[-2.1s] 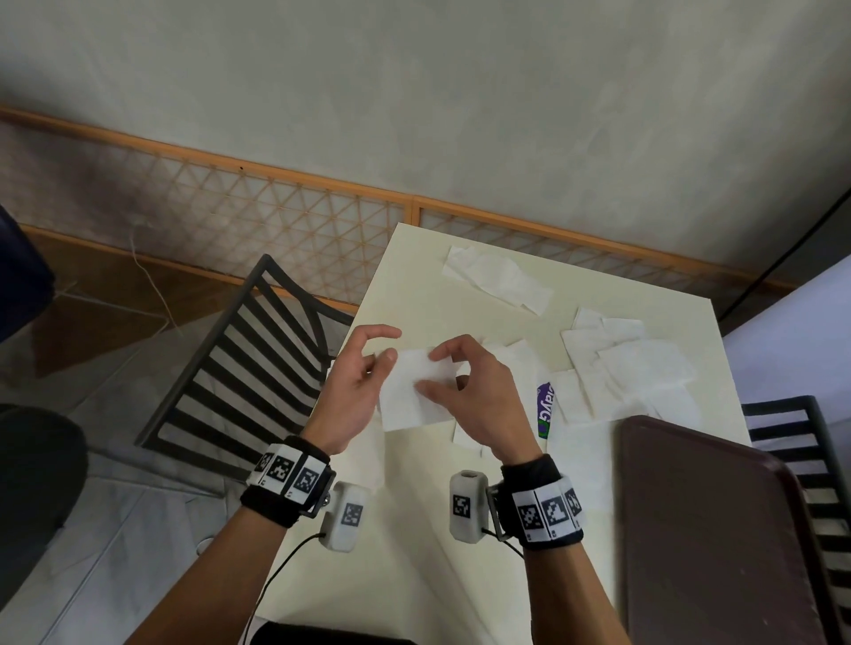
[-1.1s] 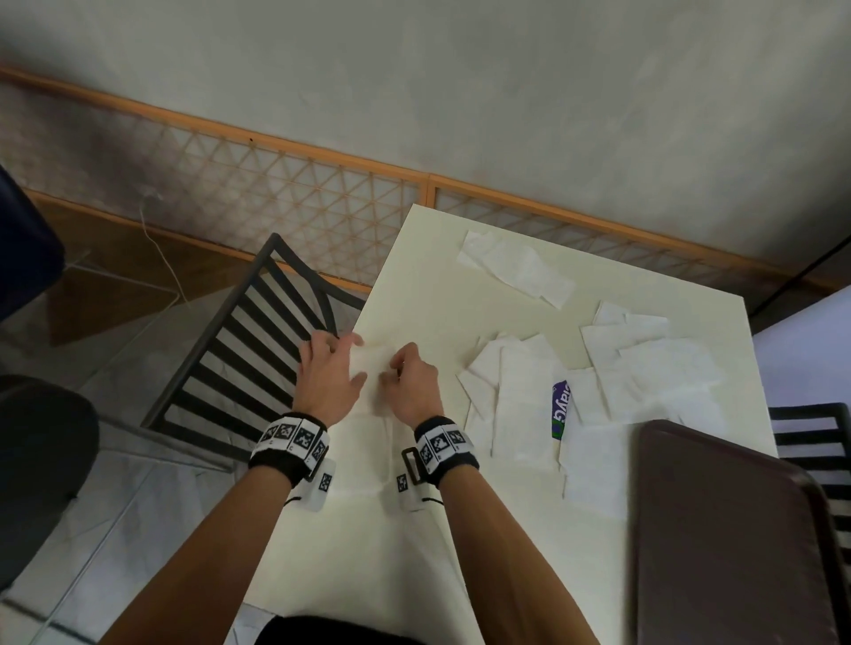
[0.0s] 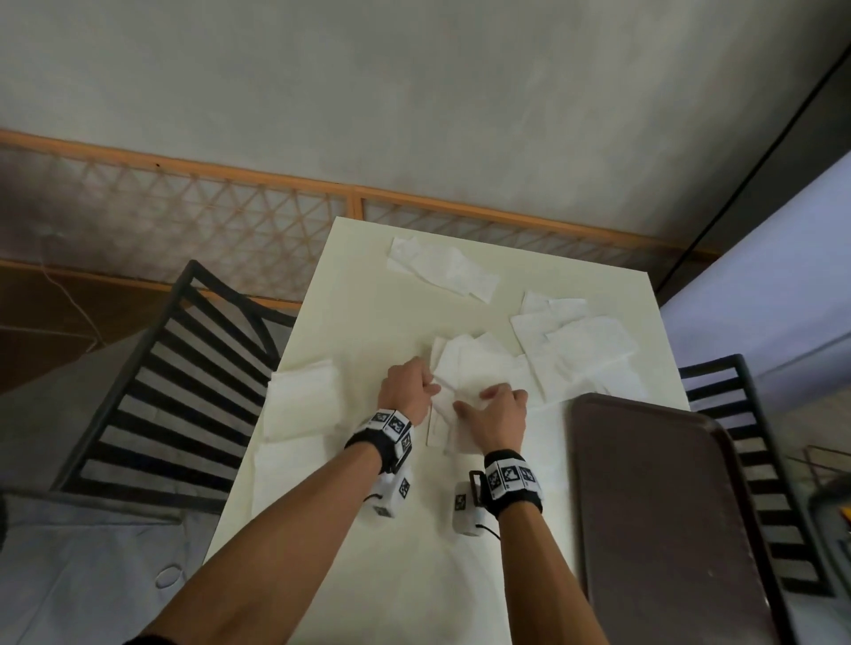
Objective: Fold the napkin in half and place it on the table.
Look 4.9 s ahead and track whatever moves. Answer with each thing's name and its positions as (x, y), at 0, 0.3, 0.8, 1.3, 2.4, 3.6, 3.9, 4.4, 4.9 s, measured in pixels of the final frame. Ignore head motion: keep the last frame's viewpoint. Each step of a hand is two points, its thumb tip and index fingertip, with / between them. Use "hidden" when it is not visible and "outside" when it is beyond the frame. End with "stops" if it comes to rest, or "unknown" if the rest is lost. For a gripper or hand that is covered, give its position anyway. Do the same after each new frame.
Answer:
white paper napkin: (481, 376) (483, 396) (473, 411) (424, 472) (302, 521) (269, 400) (257, 423) stops
white paper napkin: hidden hidden hidden hidden hidden (462, 364) (462, 364) (469, 365) (417, 377)
left hand: (430, 385)/(425, 383) (427, 379)/(423, 381) (447, 362)/(439, 363) (428, 373)/(413, 353) (377, 363)/(382, 362) (325, 419)/(314, 389) (330, 406)/(327, 382) (371, 407)/(375, 388) (414, 397)/(383, 345)
right hand: (456, 405)/(482, 401) (496, 403)/(492, 394) (498, 376)/(496, 384) (466, 389)/(485, 381) (416, 376)/(430, 358) (359, 380)/(361, 376) (448, 376)/(482, 360) (470, 383)/(494, 353) (444, 361)/(443, 354)

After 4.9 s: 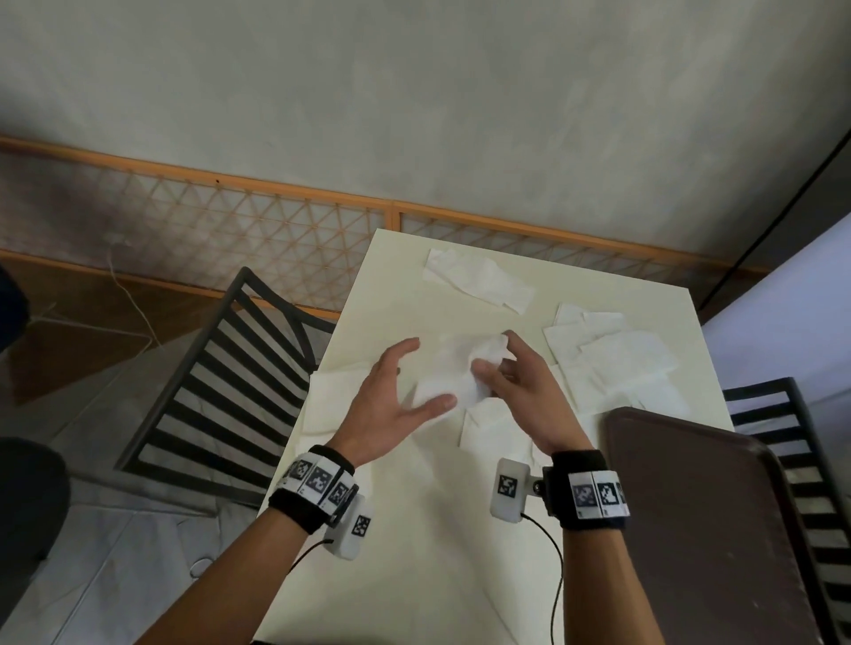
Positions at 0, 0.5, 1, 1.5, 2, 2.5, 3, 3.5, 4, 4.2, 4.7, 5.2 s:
white paper napkin: (456, 371) (457, 394) (440, 408) (364, 420) (331, 385) (318, 393) (318, 393) (318, 393) (318, 393) (318, 393) hidden hidden
white paper napkin: hidden hidden hidden (498, 377) (498, 377) (496, 371) (423, 399) (417, 407) (380, 395) (371, 385) (319, 353) (318, 375)
left hand: (450, 395)/(420, 346) (424, 370)/(430, 366) (391, 363)/(417, 371) (378, 369)/(380, 398) (331, 400)/(323, 380) (367, 412)/(365, 390) (392, 369)/(428, 399) (400, 386)/(412, 360) (390, 352)/(402, 350) (421, 395)/(384, 331) (376, 403)/(372, 375) (314, 411)/(316, 394)
right hand: (479, 363)/(478, 357) (487, 366)/(478, 361) (484, 379)/(468, 380) (410, 368)/(441, 399) (368, 390)/(367, 383) (478, 418)/(487, 407) (450, 407)/(463, 415) (455, 379)/(458, 380) (439, 362)/(452, 378) (439, 355)/(451, 367) (387, 379)/(409, 367) (354, 397)/(364, 387)

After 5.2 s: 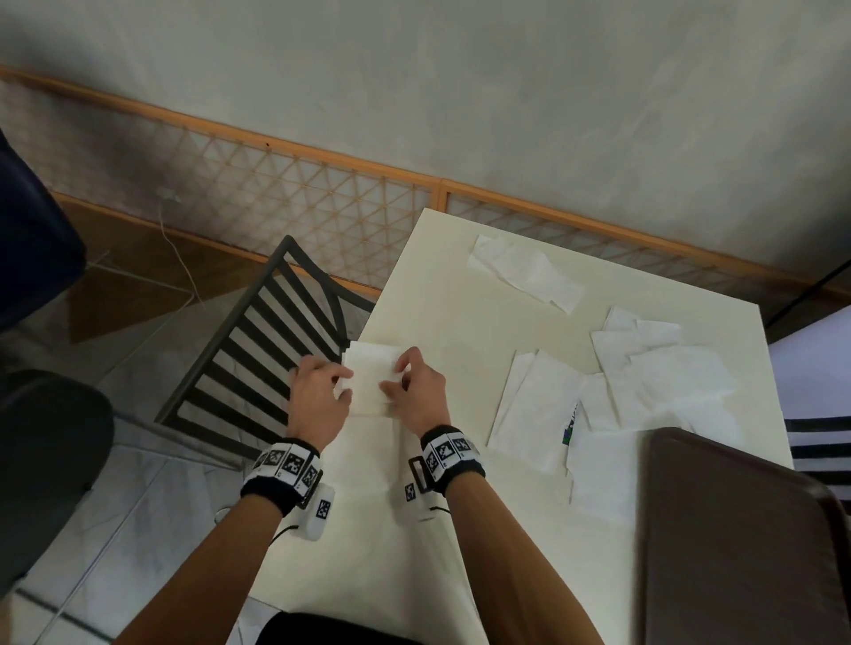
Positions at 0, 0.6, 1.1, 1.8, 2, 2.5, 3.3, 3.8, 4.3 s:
white paper napkin: (372, 376) (381, 394) (381, 394) (381, 394) (381, 394) hidden hidden hidden hidden
white paper napkin: (539, 407) (539, 407) (569, 415) (551, 448) (522, 447) (484, 434) (366, 365) (378, 380) (378, 380)
white paper napkin: (527, 271) (527, 271) (527, 271) (527, 271) (527, 271) (527, 271) (527, 271) (527, 271) (506, 268)
left hand: (348, 392)/(351, 375) (401, 398)/(391, 362) (442, 393)/(439, 367) (483, 382)/(486, 373) (448, 376)/(477, 380) (423, 375)/(448, 385) (355, 368)/(350, 347) (365, 379)/(365, 351) (427, 405)/(430, 387)
right hand: (389, 384)/(400, 374) (553, 389)/(575, 370) (581, 368)/(589, 374) (524, 385)/(520, 379) (528, 406)/(522, 395) (530, 387)/(515, 388) (392, 358)/(404, 351) (462, 333)/(475, 325) (543, 284)/(539, 278)

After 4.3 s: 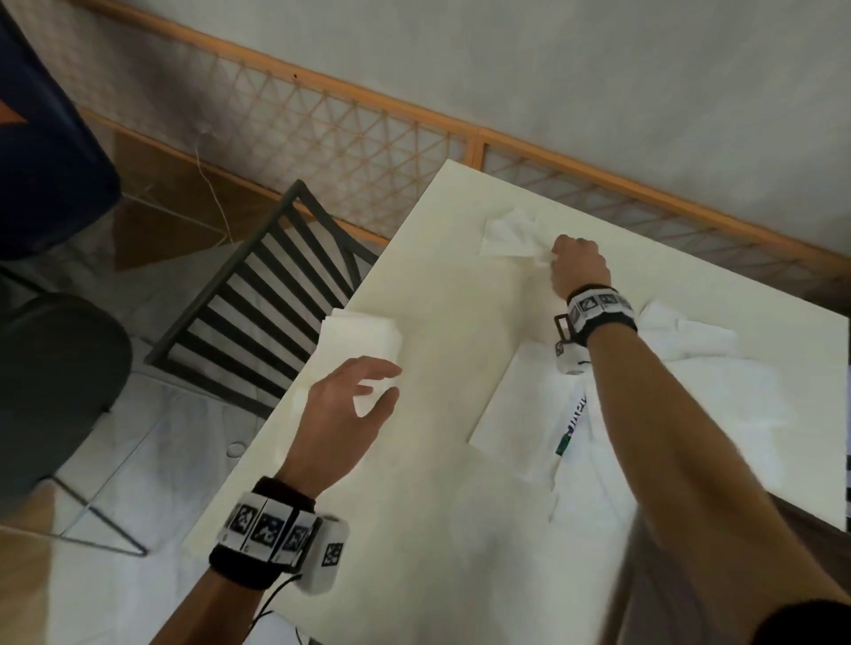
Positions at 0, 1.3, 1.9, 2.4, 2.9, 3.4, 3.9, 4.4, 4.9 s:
white paper napkin: (525, 239) (538, 466) (609, 554) (592, 558) (536, 554) (556, 599) (518, 600) (363, 411) (351, 352)
left hand: (394, 390)/(398, 371) (545, 516)/(535, 478) (594, 479)/(563, 433) (543, 493)/(521, 492) (518, 508)/(515, 496) (490, 511)/(523, 524) (469, 500)/(490, 521) (369, 380)/(353, 385) (353, 358)/(341, 325)
right hand: (568, 262)/(564, 255) (574, 459)/(575, 469) (618, 502)/(578, 505) (609, 538)/(599, 504) (554, 496)/(574, 520) (581, 507)/(596, 534) (567, 453)/(566, 476) (410, 357)/(425, 372) (391, 349)/(384, 343)

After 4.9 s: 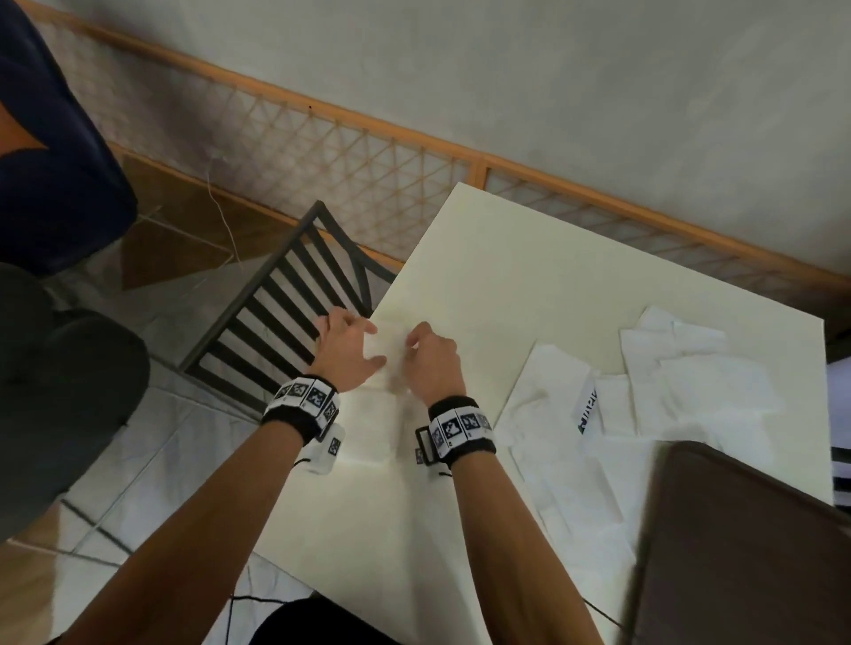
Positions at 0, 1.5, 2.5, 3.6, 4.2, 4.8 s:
white paper napkin: (561, 465) (538, 482) (537, 485) (371, 441) (368, 447) (368, 447)
left hand: (384, 359)/(371, 329) (498, 411)/(524, 424) (477, 420)/(502, 433) (375, 430)/(355, 402) (461, 470)/(444, 435) (513, 496)/(496, 480)
right hand: (421, 349)/(413, 344) (537, 465)/(537, 454) (554, 445)/(547, 449) (394, 427)/(393, 421) (566, 480)/(584, 477) (561, 475)/(565, 471)

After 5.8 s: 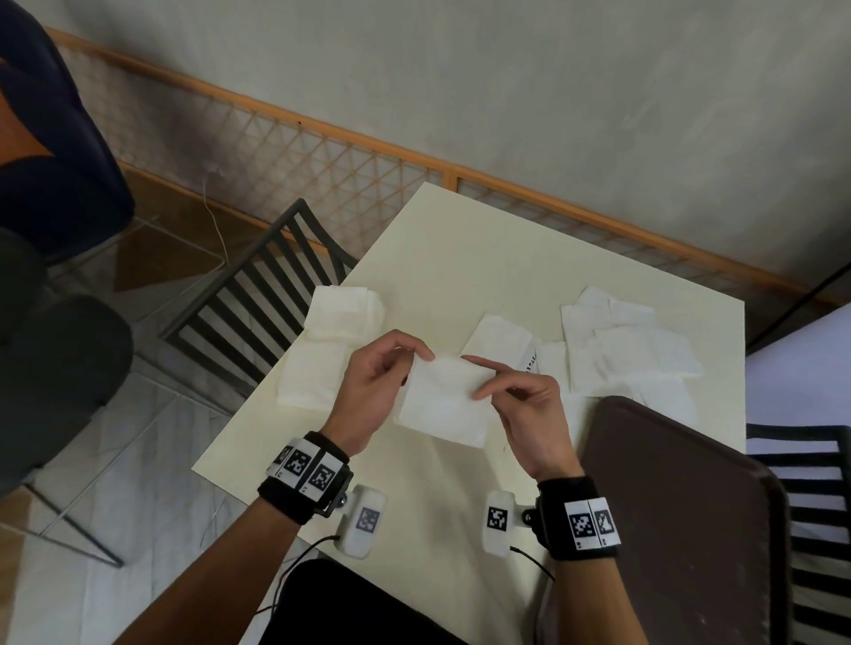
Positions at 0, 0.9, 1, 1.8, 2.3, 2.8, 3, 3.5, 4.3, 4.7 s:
white paper napkin: (447, 399) (327, 349) (323, 357) (315, 371) stops
white paper napkin: (539, 422) (539, 422) (539, 422) (543, 408) (518, 415) (477, 382) (463, 398) (461, 367) (461, 385) (407, 392)
left hand: (405, 358)/(423, 365) (323, 349)/(309, 329) (319, 364)/(306, 336) (423, 426)/(431, 413) (484, 370)/(491, 385) (473, 400)/(459, 333) (468, 381)/(458, 355) (442, 366)/(452, 350) (411, 358)/(438, 366) (404, 355)/(415, 377)
right hand: (487, 401)/(474, 404) (351, 349)/(363, 335) (346, 359)/(352, 345) (545, 429)/(574, 409) (527, 390)/(538, 378) (486, 394)/(507, 358) (477, 394)/(502, 350) (483, 379)/(480, 370) (483, 373)/(480, 374) (433, 341)/(426, 366)

